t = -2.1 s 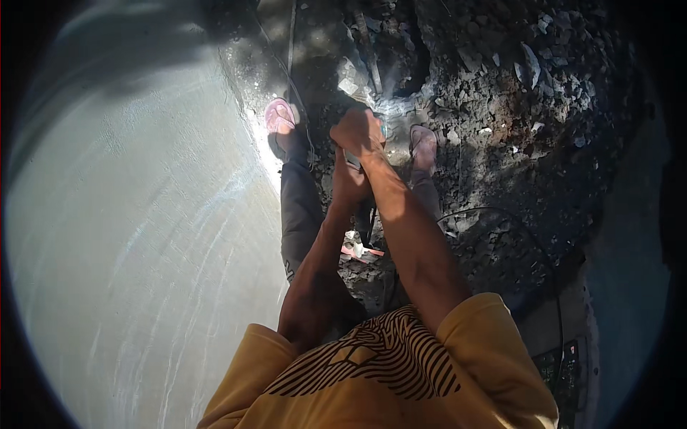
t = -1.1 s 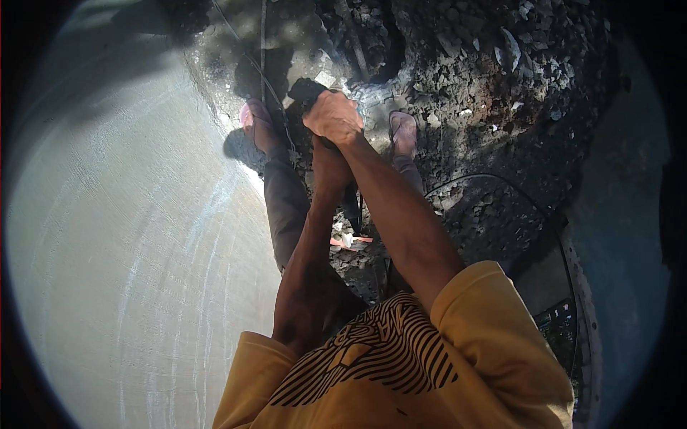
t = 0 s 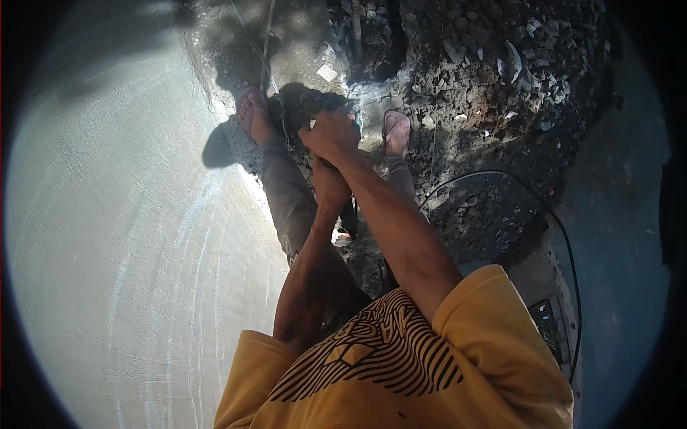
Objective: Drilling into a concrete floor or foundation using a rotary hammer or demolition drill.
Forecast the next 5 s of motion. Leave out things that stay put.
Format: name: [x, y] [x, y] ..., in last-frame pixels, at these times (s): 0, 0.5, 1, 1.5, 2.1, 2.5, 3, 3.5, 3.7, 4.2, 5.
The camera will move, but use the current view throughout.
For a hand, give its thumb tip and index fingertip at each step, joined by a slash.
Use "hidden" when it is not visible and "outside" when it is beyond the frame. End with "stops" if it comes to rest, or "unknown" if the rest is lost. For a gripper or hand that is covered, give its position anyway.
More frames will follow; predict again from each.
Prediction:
teal corded rotary hammer: [339, 139] [335, 141] [345, 140] [367, 131] [423, 154] [416, 134] [375, 112] [398, 122] [406, 127] [381, 105] [398, 143]
left hand: [358, 157]/[327, 143] [354, 158]/[325, 145] [371, 152]/[335, 139] [384, 165]/[355, 142] [411, 211]/[402, 173] [391, 189]/[388, 149] [345, 151]/[351, 108] [352, 170]/[375, 127] [355, 177]/[390, 138] [316, 135]/[361, 109] [346, 188]/[390, 155]
right hand: [305, 129]/[322, 126] [303, 134]/[321, 128] [318, 128]/[333, 121] [350, 134]/[351, 130] [418, 175]/[416, 163] [402, 151]/[402, 142] [360, 118]/[373, 117] [382, 137]/[394, 122] [388, 146]/[393, 131] [374, 120]/[385, 112] [389, 166]/[393, 152]

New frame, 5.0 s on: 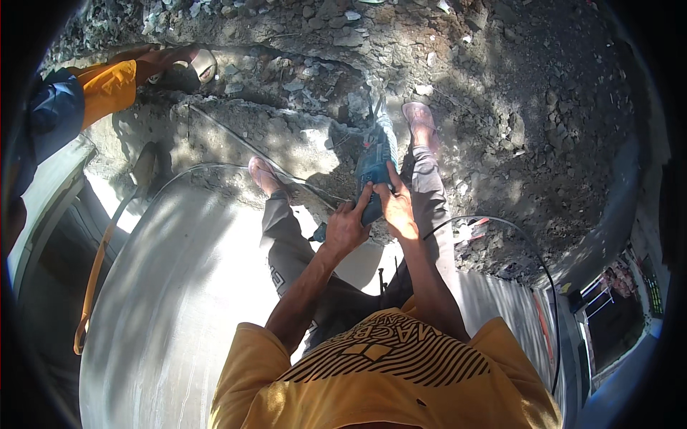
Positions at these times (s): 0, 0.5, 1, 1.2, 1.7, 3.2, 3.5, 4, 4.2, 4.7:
teal corded rotary hammer: [375, 163] [418, 140] [421, 123] [426, 119] [420, 118] [449, 118] [450, 119] [448, 123] [447, 126] [442, 123]
left hand: [368, 225]/[368, 183] [414, 179]/[433, 147] [424, 158]/[427, 125] [439, 153]/[436, 124] [438, 156]/[432, 122] [464, 149]/[456, 127] [466, 149]/[457, 123] [465, 154]/[456, 125] [461, 157]/[454, 129] [461, 159]/[453, 129]
right hand: [379, 187]/[386, 167] [440, 155]/[434, 150] [433, 132]/[425, 132] [445, 123]/[440, 122] [439, 124]/[432, 127] [471, 121]/[460, 127] [469, 122]/[458, 125] [475, 126]/[465, 131] [475, 128]/[465, 133] [456, 127]/[450, 127]

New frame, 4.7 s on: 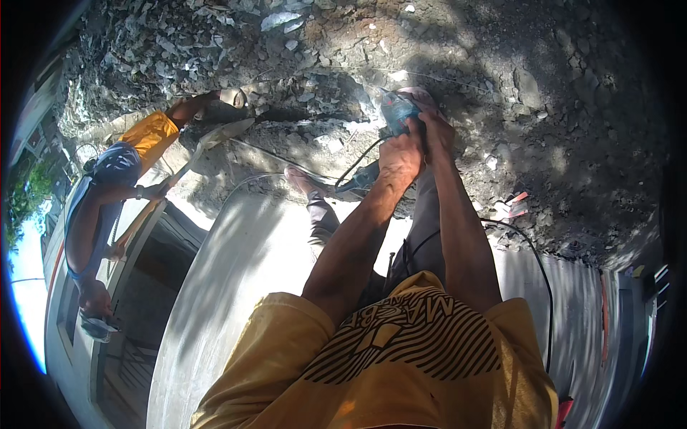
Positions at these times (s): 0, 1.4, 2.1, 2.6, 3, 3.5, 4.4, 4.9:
teal corded rotary hammer: [400, 116] [397, 115] [415, 112] [417, 104] [405, 117] [362, 151] [329, 142] [333, 137]
left hand: [422, 151]/[407, 122] [417, 150]/[403, 119] [446, 139]/[426, 112] [454, 127]/[432, 98] [425, 156]/[405, 121] [362, 197]/[352, 166] [354, 185]/[328, 160] [359, 177]/[334, 152]
right hand: [423, 113]/[423, 112] [419, 114]/[420, 114] [442, 106]/[441, 109] [444, 92]/[442, 96] [420, 116]/[423, 112] [362, 164]/[371, 144] [328, 156]/[337, 133] [334, 144]/[346, 123]

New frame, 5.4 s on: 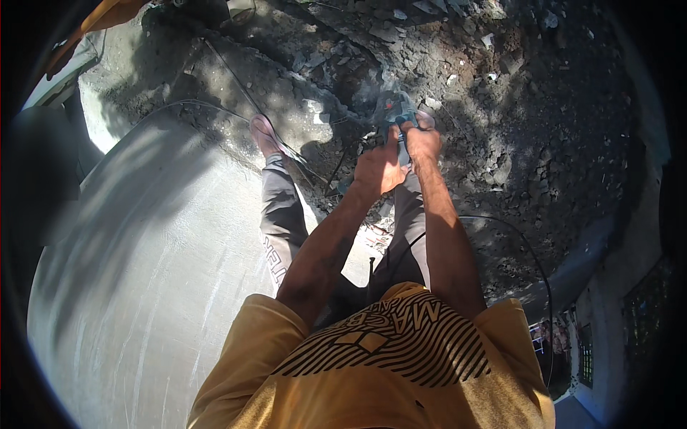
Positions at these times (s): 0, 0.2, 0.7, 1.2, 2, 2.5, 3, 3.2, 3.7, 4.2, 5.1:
teal corded rotary hammer: [394, 115] [396, 115] [402, 115] [402, 116] [409, 117] [404, 116] [402, 115] [403, 115] [396, 121] [372, 125] [384, 114]
left hand: [402, 167]/[390, 125] [406, 169]/[394, 127] [407, 169]/[399, 127] [407, 169]/[401, 128] [415, 168]/[409, 126] [408, 166]/[406, 122] [406, 168]/[402, 124] [404, 168]/[400, 124] [393, 168]/[388, 125] [357, 169]/[359, 127] [380, 164]/[376, 122]
right hand: [405, 123]/[418, 117] [408, 124]/[418, 118] [411, 128]/[414, 128] [413, 126]/[418, 123] [421, 126]/[425, 121] [416, 122]/[424, 117] [414, 123]/[422, 118] [411, 122]/[419, 116] [398, 127]/[409, 120] [369, 133]/[387, 125] [390, 123]/[402, 117]

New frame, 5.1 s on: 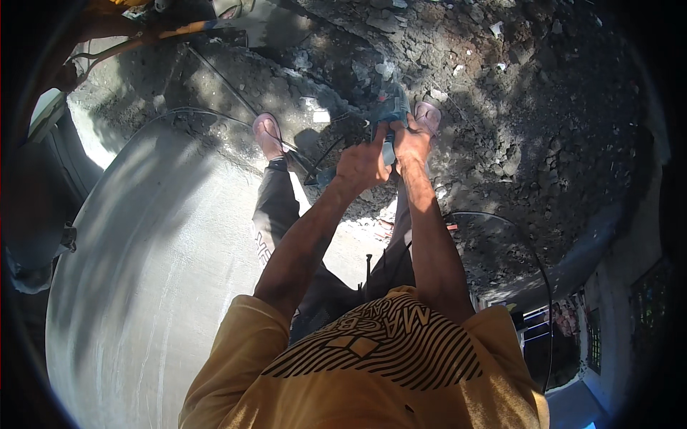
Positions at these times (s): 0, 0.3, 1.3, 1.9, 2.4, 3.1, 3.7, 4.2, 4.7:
teal corded rotary hammer: [390, 114] [393, 111] [389, 121] [374, 140] [363, 126] [419, 120] [433, 111] [424, 108] [417, 111]
left hand: [388, 168]/[381, 123] [393, 167]/[386, 121] [390, 168]/[394, 129] [371, 206]/[357, 167] [368, 183]/[346, 148] [454, 175]/[408, 143] [465, 156]/[424, 126] [451, 153]/[415, 129] [449, 165]/[402, 137]
right hand: [396, 124]/[409, 116] [401, 123]/[413, 114] [404, 131]/[407, 122] [368, 164]/[386, 146] [340, 144]/[365, 124] [419, 131]/[435, 113] [436, 116]/[449, 99] [425, 119]/[441, 100] [414, 125]/[433, 105]

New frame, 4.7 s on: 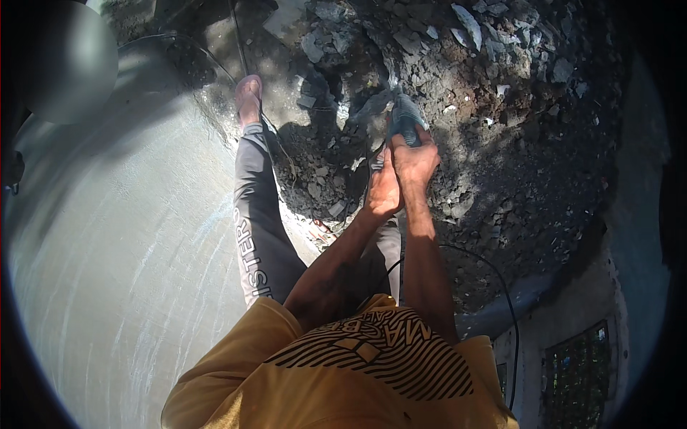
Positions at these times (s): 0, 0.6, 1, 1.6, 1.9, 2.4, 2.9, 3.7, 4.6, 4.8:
teal corded rotary hammer: [404, 127] [399, 130] [395, 130] [361, 119] [351, 144] [344, 154] [350, 135] [340, 114] [324, 107] [314, 108]
left hand: [414, 184]/[380, 145] [409, 190]/[374, 155] [403, 189]/[372, 153] [361, 150]/[353, 110] [338, 193]/[330, 147] [335, 204]/[316, 165] [349, 186]/[332, 158] [330, 145]/[322, 123] [308, 156]/[302, 136] [303, 151]/[300, 136]
right hand: [399, 137]/[420, 127] [392, 145]/[413, 136] [380, 143]/[402, 132] [397, 148]/[395, 149] [366, 119]/[351, 125] [353, 142]/[343, 142] [349, 119]/[351, 125] [347, 93]/[372, 109] [312, 98]/[352, 105] [308, 94]/[350, 100]

